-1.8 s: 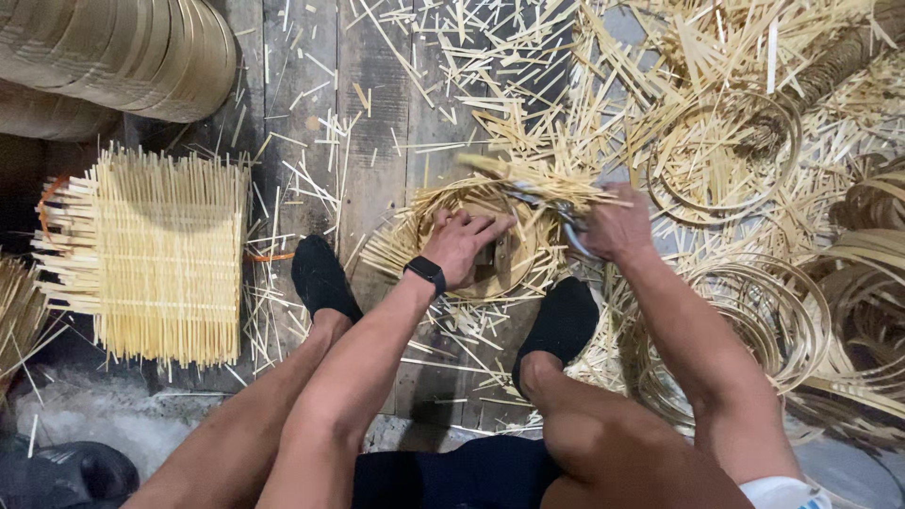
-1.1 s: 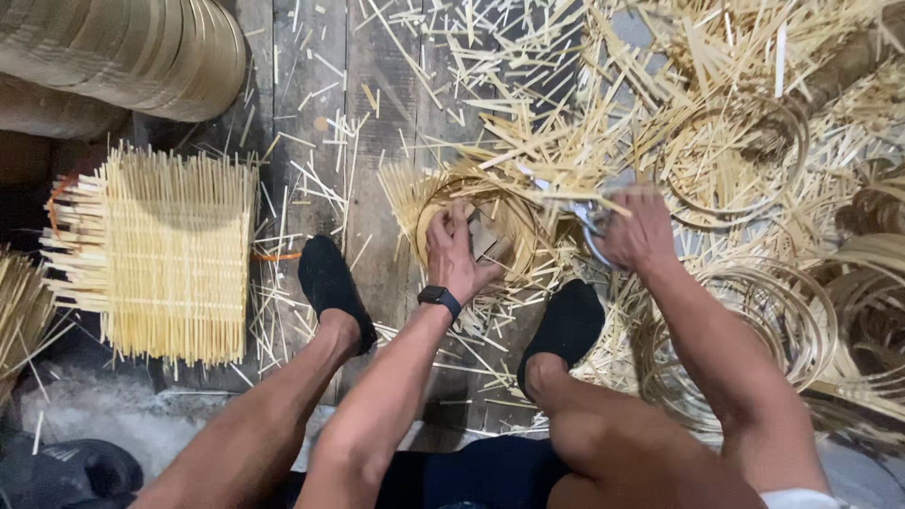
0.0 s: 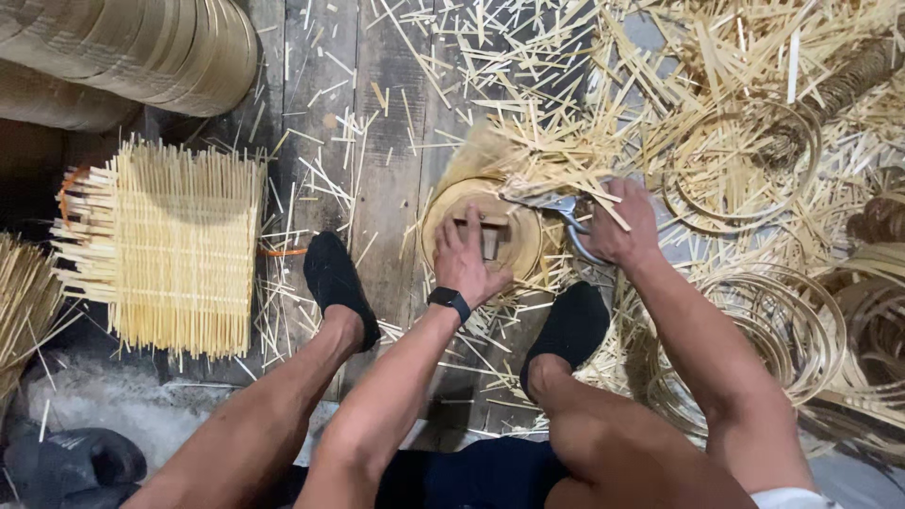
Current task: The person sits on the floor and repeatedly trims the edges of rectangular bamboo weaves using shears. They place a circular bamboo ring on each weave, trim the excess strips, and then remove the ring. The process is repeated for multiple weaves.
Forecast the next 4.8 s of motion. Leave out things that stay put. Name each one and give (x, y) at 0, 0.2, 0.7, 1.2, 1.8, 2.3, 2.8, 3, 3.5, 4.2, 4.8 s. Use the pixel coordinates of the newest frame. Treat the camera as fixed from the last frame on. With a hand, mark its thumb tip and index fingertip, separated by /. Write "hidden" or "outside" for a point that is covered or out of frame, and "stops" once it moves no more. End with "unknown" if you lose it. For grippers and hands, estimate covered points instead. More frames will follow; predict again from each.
metal shears: (563, 206) (559, 205) (565, 210) (582, 206) (634, 173) stops
round wooden mold with handle: (482, 236) (484, 237) (478, 243) (479, 242) (483, 259) (483, 255) (485, 258) (483, 236) (490, 225) (513, 213) (574, 214)
round woven bamboo tray: (482, 236) (484, 237) (478, 243) (479, 242) (483, 255) (483, 253) (484, 258) (483, 239) (489, 226) (496, 196) (447, 238)
left hand: (508, 272)/(470, 201) (488, 282)/(483, 205) (476, 267)/(489, 212) (477, 270)/(509, 230) (496, 199)/(492, 193) (437, 193)/(432, 197) (433, 245)/(426, 246) (426, 245)/(438, 247) (457, 265)/(458, 263) (479, 203)/(479, 179) (400, 251)/(400, 252)
right hand: (569, 228)/(592, 190) (580, 227)/(589, 205) (588, 227)/(601, 206) (587, 220)/(601, 207) (530, 251)/(541, 243) (530, 251)/(538, 260) (539, 249)/(544, 248) (542, 257)/(538, 262) (535, 250)/(530, 263) (500, 234)/(502, 215) (601, 230)/(577, 208)

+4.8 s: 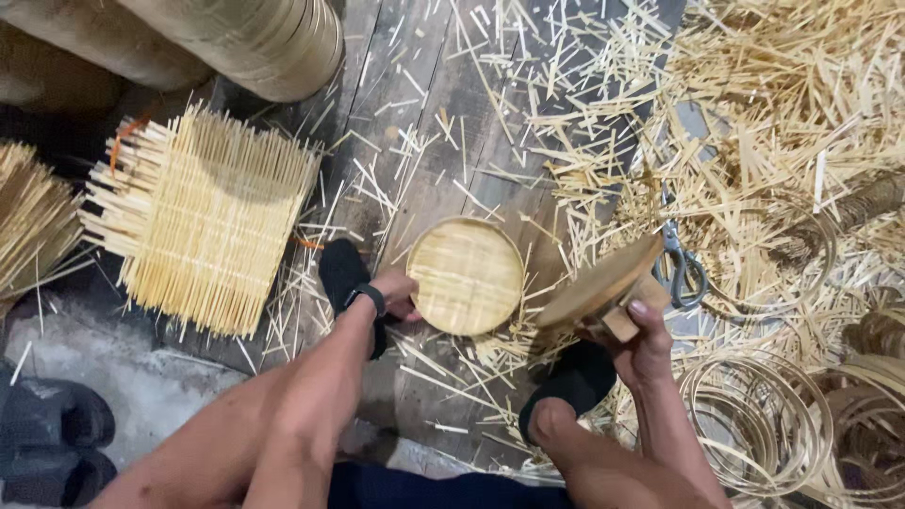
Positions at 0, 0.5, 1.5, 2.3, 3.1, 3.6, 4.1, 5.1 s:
round wooden mold with handle: (605, 286) (562, 280) (516, 248) (516, 248) hidden hidden hidden hidden
woven bamboo mat: (215, 219) (215, 219) (217, 213) (250, 216) (507, 253) (514, 252) (530, 248) (531, 259)
left hand: (418, 277)/(417, 278) (516, 245)/(519, 265) (258, 236)/(248, 234) (330, 259)/(283, 224) (481, 339)/(515, 318) (490, 305)/(534, 271) (502, 314)/(548, 282) (661, 329)/(645, 360)
right hand: (633, 308)/(609, 281) (607, 297)/(579, 274) (586, 297)/(571, 297) (588, 303)/(574, 306) (598, 269)/(587, 266) (589, 283)/(592, 271) (736, 309)/(742, 302) (722, 408)/(752, 379)

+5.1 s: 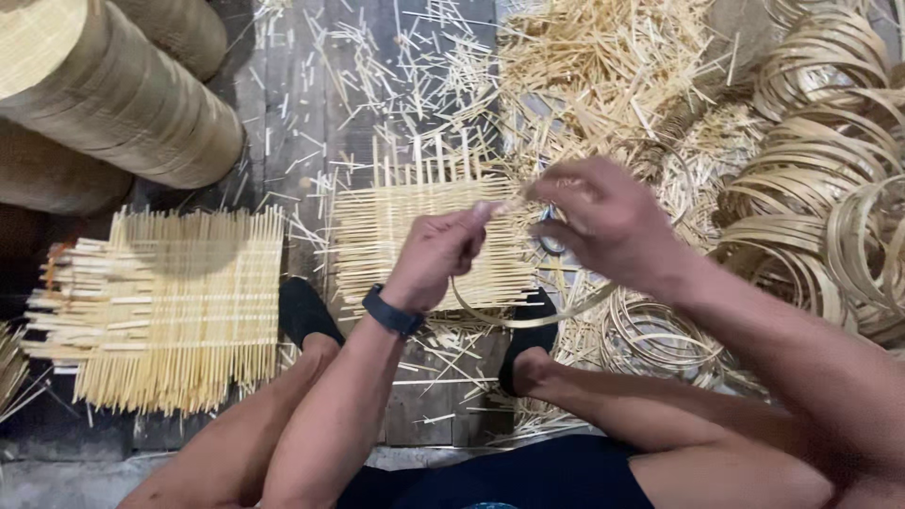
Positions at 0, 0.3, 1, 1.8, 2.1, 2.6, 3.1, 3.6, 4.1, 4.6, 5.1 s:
woven bamboo mat: (428, 238) (428, 238) (428, 238) (428, 238) (428, 238) (428, 238) (428, 238) (428, 238) (407, 226) (418, 244) (414, 244)
thin bamboo ring: (530, 262) (535, 307) (496, 315) (427, 245) (420, 240) (419, 253) (422, 250) (434, 247) (417, 246) (420, 257) (420, 255)
left hand: (483, 206)/(489, 237) (460, 241)/(471, 254) (425, 210)/(440, 252) (344, 198)/(349, 224) (349, 230)/(346, 219) (366, 258)/(353, 250) (371, 261)/(362, 259) (378, 259)/(372, 257) (390, 208)/(385, 192) (405, 205)/(406, 202) (403, 205)/(405, 204)
right hand: (533, 232)/(532, 199) (497, 241)/(511, 226) (441, 261)/(464, 240) (503, 187)/(485, 214) (477, 226)/(482, 220) (469, 240)/(474, 234) (475, 235)/(479, 229) (482, 233)/(488, 227) (403, 300)/(395, 238) (397, 313)/(392, 269) (409, 271)/(411, 251)

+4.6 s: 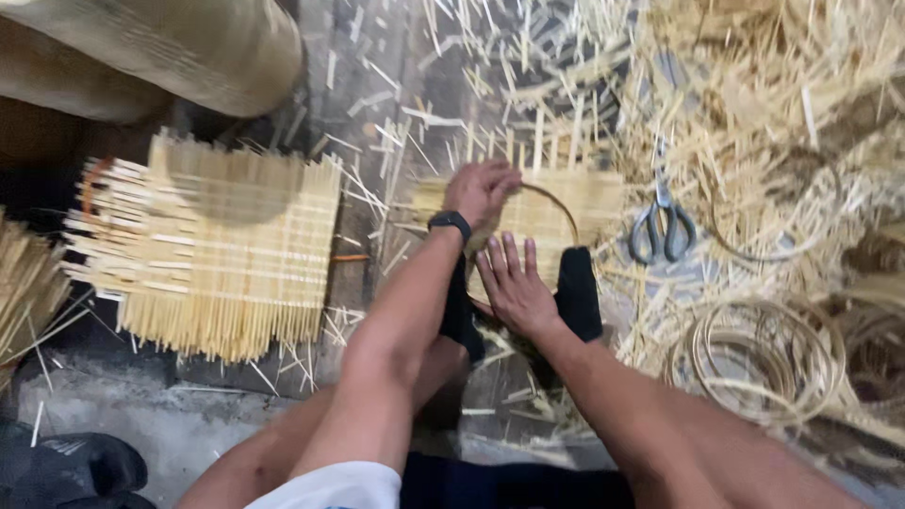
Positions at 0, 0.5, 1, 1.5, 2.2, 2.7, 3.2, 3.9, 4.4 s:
metal shears: (660, 216) (660, 216) (660, 216) (660, 216) (660, 216) (660, 216) (645, 225) (661, 290) (602, 243)
round wooden mold with handle: hidden hidden hidden hidden hidden (569, 251) (480, 243) (509, 239) (525, 246)
woven bamboo mat: (520, 233) (518, 234) (516, 245) (510, 251) (506, 257) (569, 224) (488, 244) (512, 240) (532, 249)
thin bamboo ring: (518, 246) (519, 246) (515, 248) (508, 253) (505, 256) (565, 226) (477, 243) (506, 239) (525, 246)
left hand: (516, 179)/(517, 174) (515, 181)/(516, 178) (520, 175)/(506, 184) (513, 176)/(503, 175) (457, 205)/(451, 214) (532, 227)/(547, 209) (450, 255)/(447, 233) (512, 275)/(496, 197) (537, 275)/(522, 206)
right hand: (476, 302)/(483, 253) (503, 263)/(510, 238) (544, 181)/(542, 195) (541, 178)/(540, 201) (475, 191)/(492, 190) (785, 271)/(791, 270) (626, 265)/(661, 249) (631, 310)/(644, 324) (611, 265)/(628, 257)

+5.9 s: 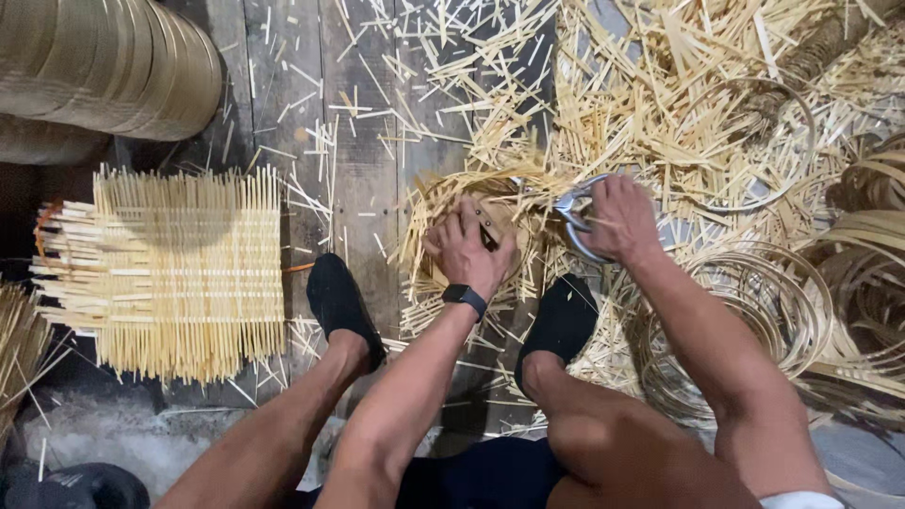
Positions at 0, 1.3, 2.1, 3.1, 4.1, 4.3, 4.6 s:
metal shears: (568, 206) (554, 194) (549, 210) (531, 212) (527, 201) (566, 192) (627, 179)
round wooden mold with handle: (478, 233) (465, 238) (470, 240) (474, 248) (468, 250) (472, 251) (476, 254)
woven bamboo mat: (475, 233) (465, 236) (470, 240) (474, 248) (468, 250) (472, 251) (476, 254)
thin bamboo ring: (475, 233) (465, 238) (470, 240) (474, 248) (468, 250) (472, 251) (476, 254)
left hand: (514, 234)/(467, 194) (508, 236)/(439, 204) (494, 281)/(483, 207) (480, 277)/(492, 215) (482, 299)/(507, 248) (486, 298)/(508, 251) (463, 203)/(451, 180)
right hand: (569, 220)/(600, 196) (580, 201)/(580, 181) (584, 212)/(593, 193) (570, 216)/(578, 203) (572, 189)/(578, 181) (626, 139)/(635, 130) (626, 198)/(658, 183)

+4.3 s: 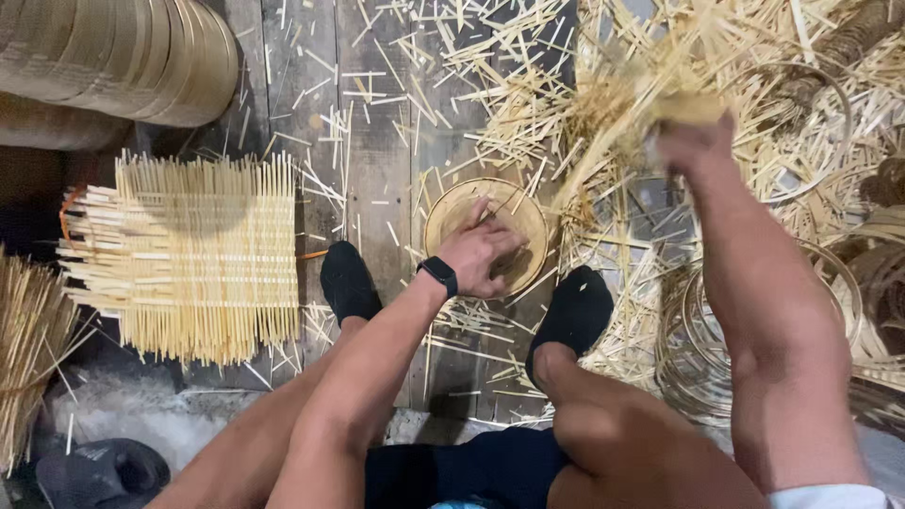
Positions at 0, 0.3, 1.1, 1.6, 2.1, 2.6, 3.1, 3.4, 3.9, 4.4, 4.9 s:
metal shears: (583, 179) (646, 166) (639, 168) stops
round wooden mold with handle: (485, 238) (488, 241) (499, 243) (499, 242) (498, 217) (519, 225) (525, 206) (524, 245) (567, 244) (513, 208) (488, 194)
woven bamboo mat: (485, 238) (488, 241) (499, 243) (499, 242) (498, 217) (515, 218) (519, 194) (446, 203) (413, 132) hidden hidden
thin bamboo ring: (485, 238) (488, 241) (499, 243) (499, 242) (498, 217) (515, 218) (519, 194) (446, 203) (413, 132) hidden hidden
left hand: (498, 285)/(521, 238) (477, 188)/(465, 165) (459, 167)/(457, 168) (448, 230)/(443, 231) (469, 262)/(479, 259) (488, 260)/(479, 224) (501, 217)/(499, 190) (388, 179)/(392, 175) (395, 192)/(396, 185) (449, 203)/(457, 199) (308, 253)/(270, 243)
right hand: (646, 127)/(655, 117) (643, 188)/(677, 173) (552, 243)/(561, 255) (555, 243)/(563, 247) (540, 254)/(539, 261) (545, 222)/(518, 218) (538, 214)/(526, 209) (565, 242)/(539, 233) (613, 251)/(583, 230) (577, 212)/(542, 211) (554, 229)/(545, 239)

